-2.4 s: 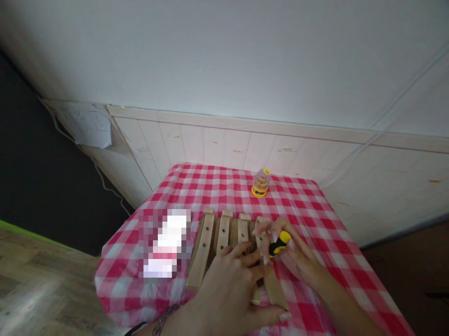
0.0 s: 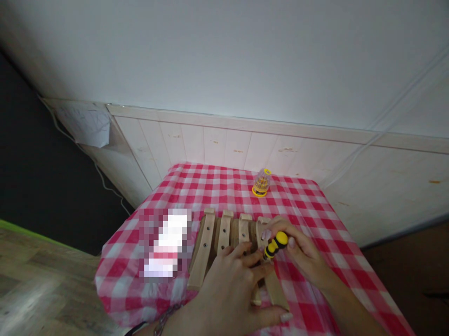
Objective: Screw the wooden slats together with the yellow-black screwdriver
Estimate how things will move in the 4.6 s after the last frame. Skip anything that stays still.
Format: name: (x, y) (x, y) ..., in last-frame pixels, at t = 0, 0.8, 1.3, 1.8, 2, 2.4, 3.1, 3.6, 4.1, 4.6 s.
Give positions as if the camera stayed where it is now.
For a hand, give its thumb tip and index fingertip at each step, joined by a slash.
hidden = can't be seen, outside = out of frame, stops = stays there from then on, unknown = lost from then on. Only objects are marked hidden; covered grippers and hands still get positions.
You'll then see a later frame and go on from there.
right hand: (289, 237)/(265, 239) (285, 240)/(270, 237) (292, 226)/(270, 229) (294, 239)/(271, 246) (294, 240)/(272, 245) (290, 244)/(271, 241) (290, 238)/(276, 240) (292, 237)/(274, 252) (291, 245)/(266, 242) (282, 250)/(281, 242)

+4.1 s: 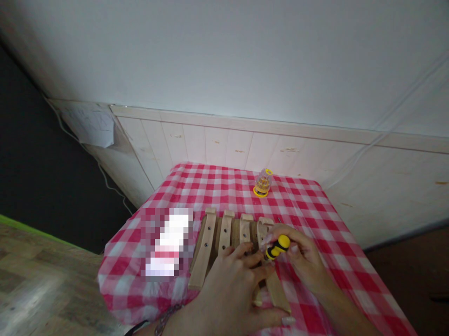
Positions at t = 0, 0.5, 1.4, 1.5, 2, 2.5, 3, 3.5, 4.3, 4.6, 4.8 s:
right hand: (292, 246)/(267, 243) (283, 251)/(283, 242) (294, 226)/(270, 214) (295, 225)/(275, 218) (292, 232)/(278, 235) (287, 229)/(264, 229) (285, 230)/(263, 228) (293, 231)/(275, 246) (290, 234)/(276, 237) (292, 229)/(272, 238) (287, 235)/(269, 233)

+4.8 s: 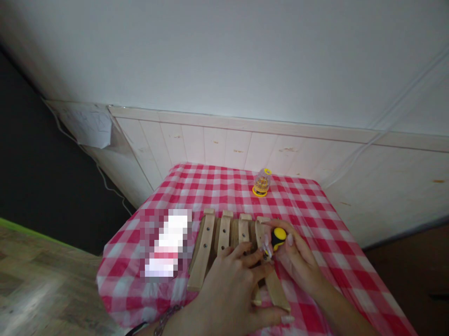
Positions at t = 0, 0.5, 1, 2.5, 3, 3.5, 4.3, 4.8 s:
yellow-black screwdriver: (277, 240) (282, 245) (275, 246) (279, 242) (279, 251) (278, 242) (276, 247) (273, 243)
right hand: (285, 234)/(267, 233) (294, 239)/(274, 236) (287, 240)/(268, 240) (292, 230)/(265, 240) (284, 258)/(275, 247) (289, 231)/(264, 236) (287, 247)/(265, 244) (279, 241)/(257, 231)

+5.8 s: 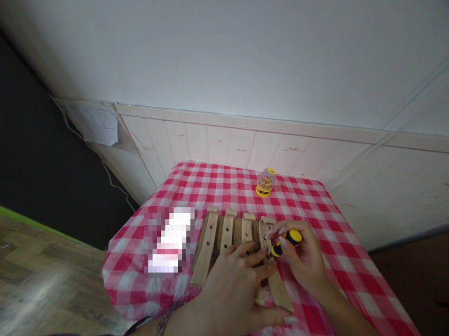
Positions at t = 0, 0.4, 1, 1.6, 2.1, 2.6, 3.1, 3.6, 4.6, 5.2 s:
right hand: (280, 235)/(280, 232) (296, 239)/(274, 226) (290, 241)/(276, 230) (283, 243)/(277, 230) (282, 245)/(268, 224) (279, 246)/(280, 237) (285, 247)/(269, 233) (284, 248)/(275, 235) (286, 243)/(270, 225) (282, 245)/(270, 223)

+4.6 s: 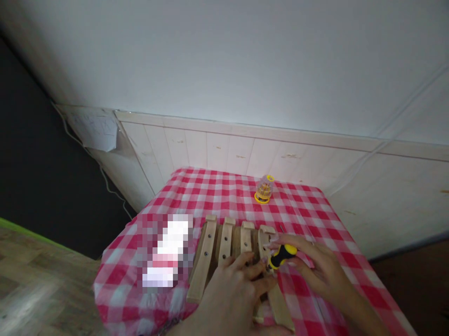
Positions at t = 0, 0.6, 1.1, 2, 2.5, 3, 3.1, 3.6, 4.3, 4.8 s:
left hand: outside/(283, 280) outside/(279, 280) outside/(280, 282) outside/(279, 282) outside/(280, 283) outside/(282, 283) outside/(281, 284) outside/(280, 282) outside/(277, 288) outside/(278, 292)
right hand: (285, 254)/(269, 235) (282, 256)/(269, 233) (282, 254)/(272, 240) (284, 257)/(267, 228) (278, 251)/(279, 239) (274, 265)/(270, 261) (272, 261)/(265, 256) (286, 258)/(269, 231) (279, 258)/(280, 251) (285, 260)/(273, 259)

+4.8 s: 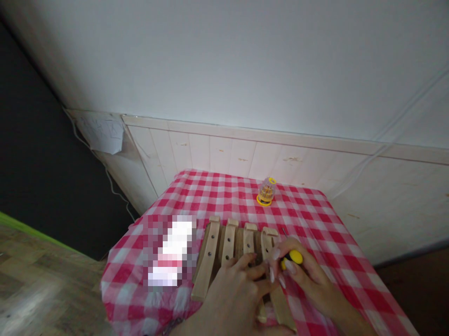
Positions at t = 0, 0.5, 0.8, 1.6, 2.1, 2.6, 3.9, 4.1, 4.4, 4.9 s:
yellow-black screwdriver: (289, 259) (285, 259) (283, 261) (282, 260) (283, 260) (283, 258) (293, 229) (285, 227) (285, 230) (290, 229)
left hand: outside/(280, 294) outside/(282, 288) outside/(281, 288) outside/(281, 298) outside/(281, 295) outside/(283, 289) outside/(283, 281) outside/(283, 279) outside/(282, 279) (294, 303)/(268, 252)
right hand: (287, 260)/(275, 259) (298, 246)/(281, 262) (299, 254)/(274, 257) (293, 260)/(275, 269) (299, 247)/(270, 265) (296, 258)/(277, 254) (288, 227)/(287, 230) (290, 226)/(283, 226) (293, 231)/(284, 230) (282, 228)/(284, 233)

